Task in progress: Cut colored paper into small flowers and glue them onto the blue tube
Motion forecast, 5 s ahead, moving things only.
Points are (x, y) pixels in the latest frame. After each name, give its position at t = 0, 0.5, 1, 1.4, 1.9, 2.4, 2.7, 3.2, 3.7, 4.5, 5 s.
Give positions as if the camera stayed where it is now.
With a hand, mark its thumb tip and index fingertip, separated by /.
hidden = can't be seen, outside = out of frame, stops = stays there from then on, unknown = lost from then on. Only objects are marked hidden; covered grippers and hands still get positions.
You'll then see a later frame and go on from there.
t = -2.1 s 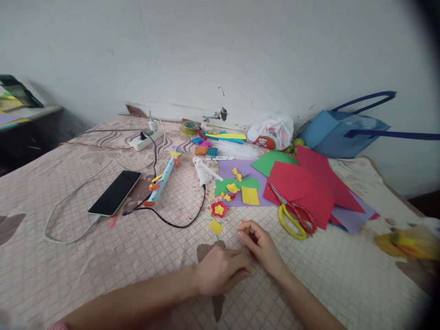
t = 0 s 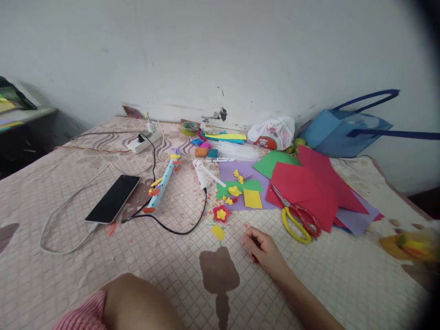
right hand: (243, 237)/(248, 248) (244, 236)/(249, 247) (233, 200)/(233, 202) (223, 194)/(218, 193) (226, 189)/(227, 190) (237, 211)/(237, 212) (237, 211)/(236, 209) (238, 211)/(233, 208) (233, 214)/(229, 209) (237, 207)/(233, 207) (234, 212)/(232, 211)

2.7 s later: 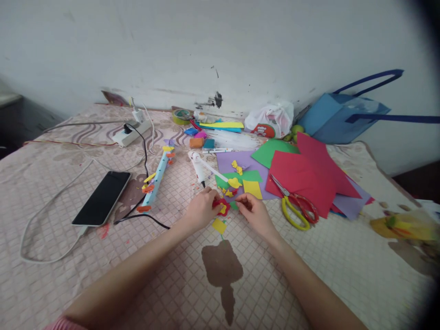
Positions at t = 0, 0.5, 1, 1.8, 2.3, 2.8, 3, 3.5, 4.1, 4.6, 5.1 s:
red paper flower: (222, 208) (222, 209) (225, 212) (225, 211) (225, 213) (220, 211) (219, 210) (216, 227) (219, 268) (195, 200) (195, 200)
small yellow paper flower: (223, 209) (222, 210) (225, 212) (224, 212) (224, 214) (220, 212) (218, 210) (214, 227) (217, 268) (194, 201) (194, 199)
white hot glue gun: (199, 166) (199, 166) (199, 166) (199, 166) (199, 166) (199, 166) (199, 166) (199, 166) (217, 153) (237, 203) (228, 206)
left hand: (220, 206)/(219, 204) (219, 205)/(219, 206) (222, 207)/(222, 209) (224, 207)/(226, 204) (225, 210)/(225, 207) (220, 207)/(221, 204) (216, 207)/(218, 201) (212, 222)/(215, 214) (210, 256)/(221, 251) (190, 197)/(195, 191) (192, 202)/(196, 203)
right hand: (238, 203)/(236, 202) (239, 203)/(234, 201) (234, 207)/(229, 202) (238, 200)/(233, 200) (235, 206)/(232, 204) (238, 203)/(235, 201) (235, 201)/(233, 201) (220, 197)/(220, 194) (212, 167)/(214, 167) (233, 215)/(235, 222) (225, 221)/(227, 224)

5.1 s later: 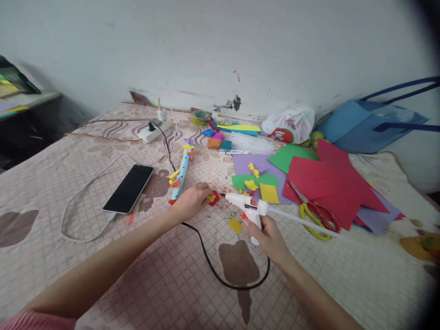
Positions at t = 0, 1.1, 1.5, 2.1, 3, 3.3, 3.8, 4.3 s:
small yellow paper flower: (212, 197) (215, 187) (216, 189) (217, 188) (215, 192) (214, 194) (217, 192) (219, 194)
left hand: (211, 199)/(214, 201) (215, 188)/(212, 189) (216, 188)/(214, 189) (217, 188)/(214, 188) (209, 194)/(212, 197) (213, 201)/(216, 201) (216, 193)/(214, 192) (218, 195)/(218, 194)
right hand: (245, 220)/(245, 224) (242, 215)/(244, 223) (243, 216)/(245, 224) (244, 219)/(250, 230) (246, 217)/(248, 225) (249, 216)/(252, 228) (245, 218)/(250, 233) (244, 219)/(245, 226)

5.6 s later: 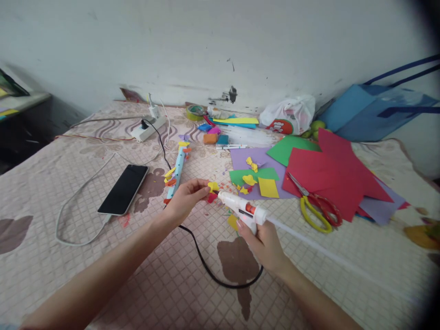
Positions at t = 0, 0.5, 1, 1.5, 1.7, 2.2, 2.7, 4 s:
white hot glue gun: (243, 208) (245, 207) (247, 206) (252, 205) (254, 205) (255, 205) (243, 180) (226, 167)
left hand: (212, 190)/(211, 187) (214, 192)/(215, 191) (209, 190)/(211, 188) (209, 198)/(213, 197) stops
right hand: (240, 222)/(239, 223) (239, 222)/(237, 219) (243, 220)/(241, 220) (246, 220)/(249, 231) (247, 219)/(250, 231) (248, 219)/(254, 233) (238, 190)/(238, 196) (233, 210)/(225, 198)

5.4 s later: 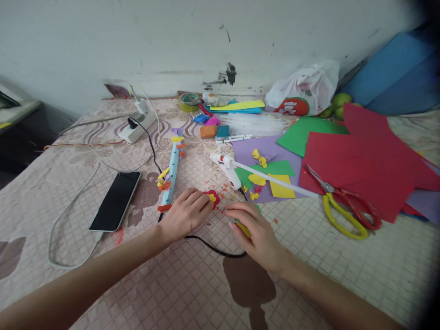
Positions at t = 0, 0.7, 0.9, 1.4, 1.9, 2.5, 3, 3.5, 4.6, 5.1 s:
red paper flower: (213, 199) (213, 198) (214, 198) (212, 198) (210, 196) (208, 196) (206, 201) (206, 204) (209, 202) (230, 231)
small yellow paper flower: (212, 198) (213, 198) (213, 198) (212, 198) (209, 197) (209, 198) (206, 200) (206, 203) (208, 200) (230, 225)
left hand: (210, 209)/(213, 207) (211, 209)/(213, 206) (210, 209)/(212, 206) (209, 209)/(210, 207) (207, 210)/(212, 204) (199, 214)/(207, 209) (195, 216)/(207, 208) (195, 216)/(205, 215) (210, 204)/(204, 197) (241, 241)/(229, 227)
right hand: (234, 225)/(224, 216) (233, 224)/(223, 215) (233, 224)/(223, 215) (223, 216)/(212, 206) (222, 216)/(209, 204) (221, 216)/(208, 205) (220, 212)/(205, 200) (224, 217)/(208, 204) (279, 236)/(264, 226) (266, 237)/(257, 227)

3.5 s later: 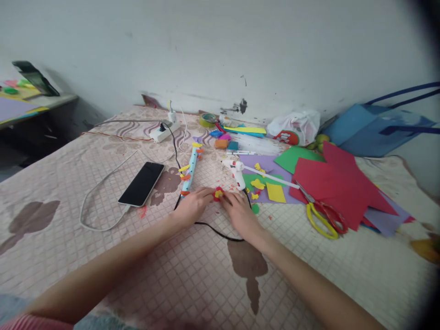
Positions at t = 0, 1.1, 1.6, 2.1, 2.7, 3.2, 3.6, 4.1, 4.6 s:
red paper flower: (218, 194) (220, 194) (239, 210) (253, 221) (252, 218) (231, 203) (217, 191) stops
small yellow paper flower: (218, 194) (219, 194) (240, 208) (253, 221) (252, 217) (231, 202) (217, 191) stops
left hand: (210, 202)/(217, 203) (221, 196)/(216, 190) (248, 216)/(238, 210) (260, 218)/(249, 223) (257, 218)/(248, 224) (236, 203)/(229, 210) (216, 188)/(215, 189) (252, 242)/(249, 238) (244, 235)/(249, 236)
right hand: (231, 208)/(219, 196) (274, 217)/(264, 209) (266, 215)/(259, 211) (259, 216)/(262, 226) (262, 214)/(262, 225) (273, 211)/(267, 218) (269, 212)/(265, 220) (259, 221)/(254, 222) (256, 222)/(251, 222)

